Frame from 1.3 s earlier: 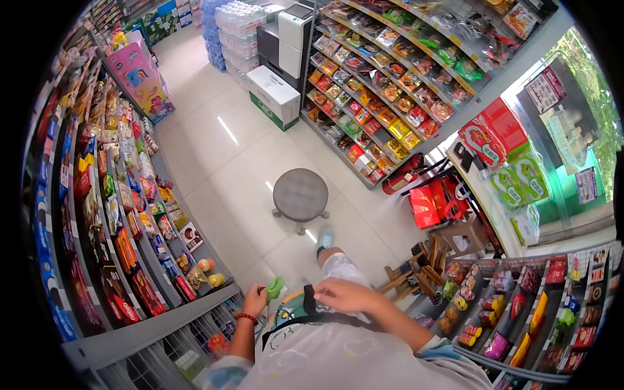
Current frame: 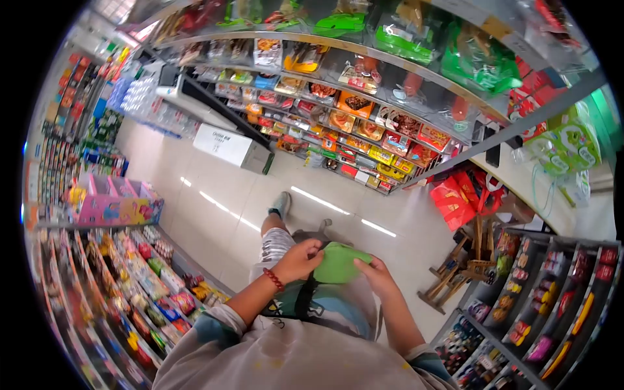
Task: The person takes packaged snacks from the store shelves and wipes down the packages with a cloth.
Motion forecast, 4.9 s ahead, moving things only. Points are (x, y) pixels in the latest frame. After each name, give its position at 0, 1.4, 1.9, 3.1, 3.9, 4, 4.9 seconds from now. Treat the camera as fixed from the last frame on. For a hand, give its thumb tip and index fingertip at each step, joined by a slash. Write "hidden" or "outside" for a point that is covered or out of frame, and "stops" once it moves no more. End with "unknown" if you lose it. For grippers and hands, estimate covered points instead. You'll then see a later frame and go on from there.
green cleaning cloth: (338, 263) (339, 215) (311, 214) (295, 202) (295, 219) (290, 222) (296, 211)
vacuum-packed sausage snack: hidden (331, 159) (331, 159) (327, 158) (299, 201) (292, 199) (301, 190)
left hand: (322, 254)/(322, 251) (334, 209)/(335, 208) (309, 206)/(312, 204) (311, 207)/(308, 209) (287, 195)/(300, 205) (284, 197)/(296, 204) (297, 187)/(308, 189)
right hand: (355, 261)/(352, 255) (348, 213)/(347, 209) (321, 200)/(324, 202) (328, 162)/(331, 166) (311, 203)/(311, 202) (310, 204)/(309, 203) (297, 210)/(303, 203)

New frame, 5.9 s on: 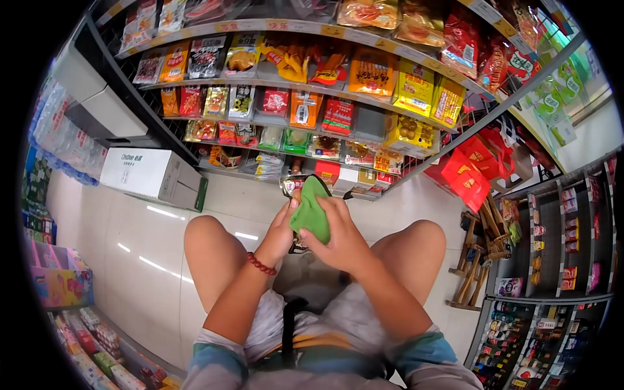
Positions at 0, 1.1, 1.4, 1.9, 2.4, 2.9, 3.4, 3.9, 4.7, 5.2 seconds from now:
green cleaning cloth: (312, 210) (308, 223) (292, 243) (301, 256) (317, 214) (298, 233) (324, 220) (320, 225) (318, 245) (336, 218)
vacuum-packed sausage snack: (294, 200) (291, 205) (277, 203) (295, 205) (300, 227) (295, 211) (301, 220) (297, 219) (291, 200) (289, 209)
left hand: (295, 199)/(308, 193) (287, 190)/(313, 189) (270, 189)/(294, 186) (285, 191)/(303, 197) (297, 203)/(313, 205) (286, 194)/(318, 203) (308, 218)/(314, 210) (300, 206)/(310, 208) (286, 196)/(279, 176) (294, 203)/(290, 191)
right hand: (310, 230)/(319, 199) (308, 235)/(315, 214) (292, 258)/(296, 236) (299, 230)/(300, 223) (312, 217)/(324, 198) (298, 248)/(299, 227) (327, 213)/(330, 191) (320, 216)/(321, 200) (301, 216)/(301, 213) (326, 193)/(331, 191)

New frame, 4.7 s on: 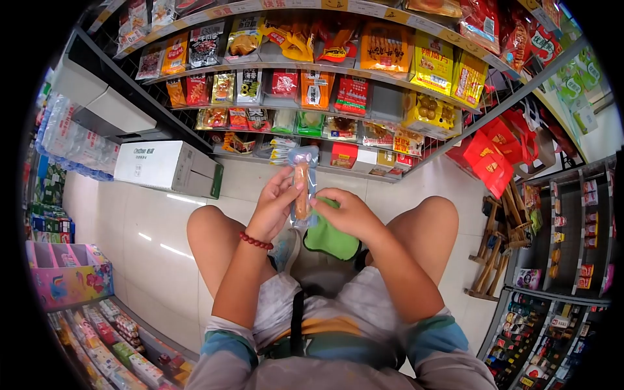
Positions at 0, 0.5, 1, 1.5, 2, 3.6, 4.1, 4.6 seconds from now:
green cleaning cloth: (331, 234) (350, 206) (314, 199) (302, 227) (321, 217) (319, 222) hidden hidden
left hand: (296, 183)/(289, 161) (305, 190)/(301, 177) (294, 177)/(303, 169) (295, 179)/(298, 169) (303, 183)/(323, 181) (307, 221)/(319, 226) unknown
right hand: (312, 204)/(314, 201) (339, 179)/(345, 177) (311, 213)/(315, 193) (302, 235)/(308, 220) (315, 205)/(322, 189) (323, 218)/(318, 220) unknown

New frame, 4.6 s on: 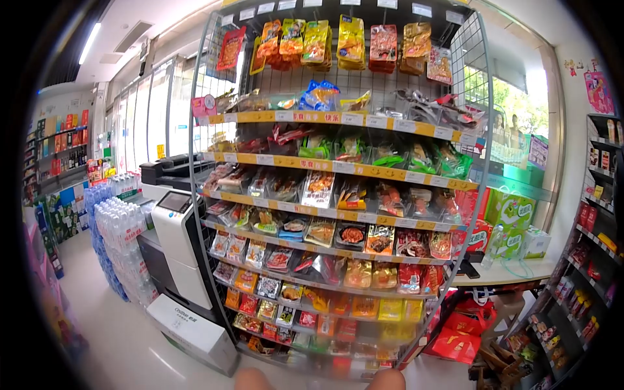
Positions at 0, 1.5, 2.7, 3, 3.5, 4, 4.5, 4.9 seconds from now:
green cleaning cloth: hidden (336, 348) (320, 373) (322, 376) (317, 386) (336, 373) (336, 368) (318, 380)
vacuum-packed sausage snack: hidden (323, 354) (311, 364) (312, 367) (309, 371) (326, 382) (324, 382) (318, 382)
left hand: (311, 389)/outside (322, 352)/(323, 346) (311, 359)/(316, 355) (313, 363)/(316, 359) (308, 369)/(311, 366) (323, 375)/(327, 373) (324, 373)/(330, 373) (309, 370)/(325, 374)
right hand: (330, 384)/(317, 387) (332, 350)/(338, 342) (317, 378)/(321, 369) (319, 380)/(321, 371) outside/(316, 382) (334, 370)/(338, 362) (334, 368)/(338, 360) (320, 386)/(319, 375)

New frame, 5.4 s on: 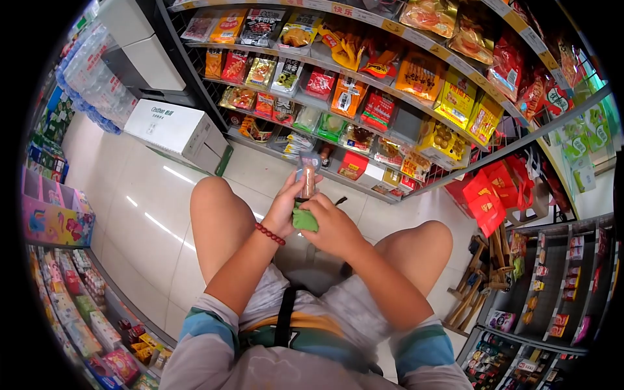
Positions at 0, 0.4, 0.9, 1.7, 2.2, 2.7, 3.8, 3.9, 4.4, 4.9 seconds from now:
green cleaning cloth: (304, 219) (320, 208) (355, 181) (310, 214) (339, 241) (342, 234) (350, 200) (345, 197) (339, 215) (331, 210)
vacuum-packed sausage snack: (307, 186) (306, 183) (324, 201) (307, 185) (322, 191) (322, 187) (329, 191) (327, 190) (307, 190) (309, 193)
left hand: (301, 176)/(310, 167) (300, 172)/(313, 168) (321, 185)/(334, 183) (297, 176)/(313, 173) (316, 182)/(312, 167) (313, 183)/(317, 178) (323, 189)/(333, 195) (322, 189)/(331, 190) (296, 169)/(318, 173) (306, 174)/(323, 178)
right hand: (305, 231)/(305, 209) (319, 219)/(321, 199) (351, 181)/(361, 171) (311, 223)/(311, 208) (320, 207)/(329, 212) (328, 200)/(327, 202) (347, 179)/(346, 172) (338, 187)/(338, 176) (330, 221)/(326, 207) (325, 206)/(327, 193)

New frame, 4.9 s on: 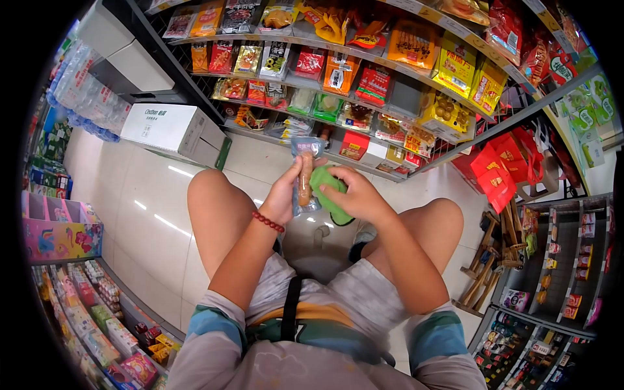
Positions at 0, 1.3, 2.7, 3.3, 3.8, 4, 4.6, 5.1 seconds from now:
green cleaning cloth: (330, 193) (346, 223) (342, 164) (318, 185) (317, 227) (324, 212) (342, 174) (319, 181)
vacuum-packed sausage snack: (305, 176) (313, 172) (322, 180) (301, 160) (310, 165) (314, 166) (322, 187) (315, 182)
left hand: (299, 157)/(318, 160) (306, 160)/(314, 156) (324, 175)/(329, 177) (292, 153)/(309, 151) (300, 155)/(312, 151) (307, 159)/(317, 153) (324, 176)/(335, 175) (310, 167)/(324, 171)
right hand: (323, 189)/(324, 175) (322, 199)/(316, 195) (342, 172)/(343, 152) (318, 203)/(317, 184) (307, 208)/(313, 207) (315, 191)/(322, 192) (342, 159)/(353, 153) (320, 185)/(324, 170)

